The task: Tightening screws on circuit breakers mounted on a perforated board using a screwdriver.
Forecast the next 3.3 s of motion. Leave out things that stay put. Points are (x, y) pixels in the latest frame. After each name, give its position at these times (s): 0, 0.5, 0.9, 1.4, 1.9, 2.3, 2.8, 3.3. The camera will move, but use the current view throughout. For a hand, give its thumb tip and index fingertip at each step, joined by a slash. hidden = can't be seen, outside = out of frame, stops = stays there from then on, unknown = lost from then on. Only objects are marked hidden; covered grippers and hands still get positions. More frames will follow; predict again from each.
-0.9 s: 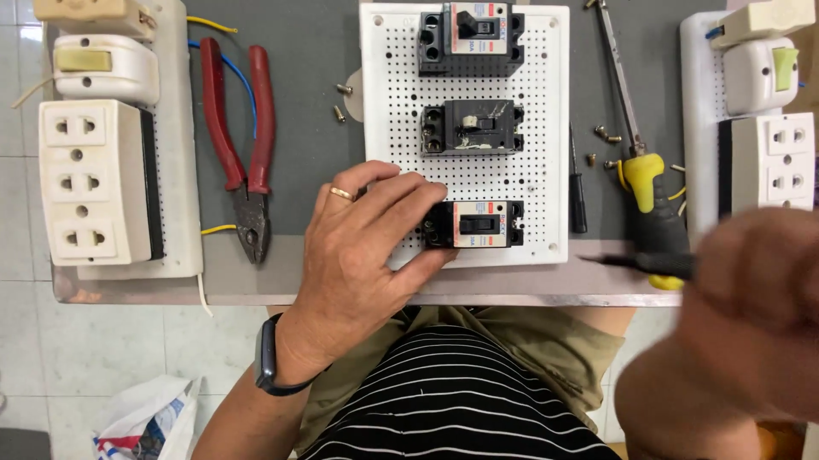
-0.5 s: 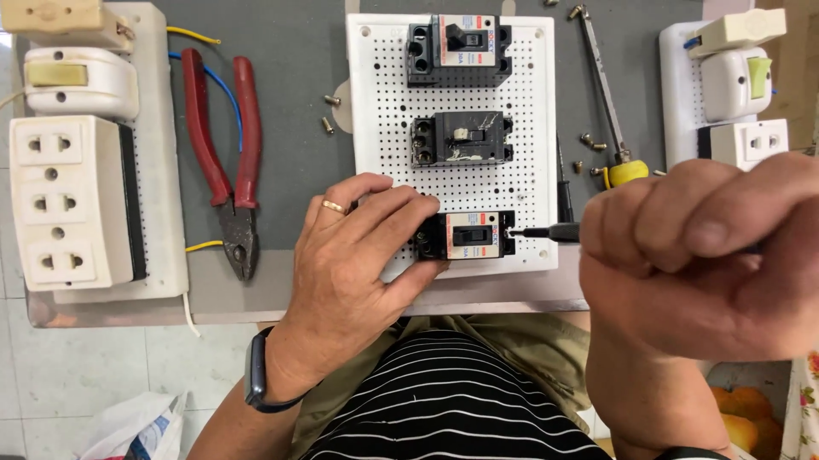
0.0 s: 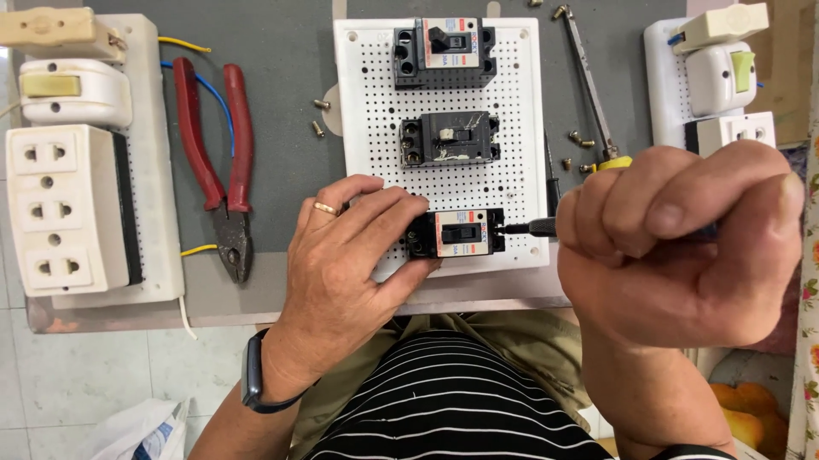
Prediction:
black screwdriver with blue-black handle: (553, 227) (566, 227) (578, 226) (596, 225) (584, 212) (578, 212) stops
left hand: (431, 252)/(418, 207) (500, 266)/(481, 209) (473, 252)/(467, 216) (513, 258)/(503, 191) (510, 262)/(492, 187) (465, 255)/(447, 199) (460, 256)/(446, 204) (459, 258)/(446, 209)
right hand: (768, 186)/(671, 221) (581, 253)/(534, 179) (578, 246)/(499, 272) (696, 155)/(564, 167) (652, 168)/(595, 168) (578, 196)/(535, 221) (546, 217)/(548, 177) (539, 218)/(540, 160)

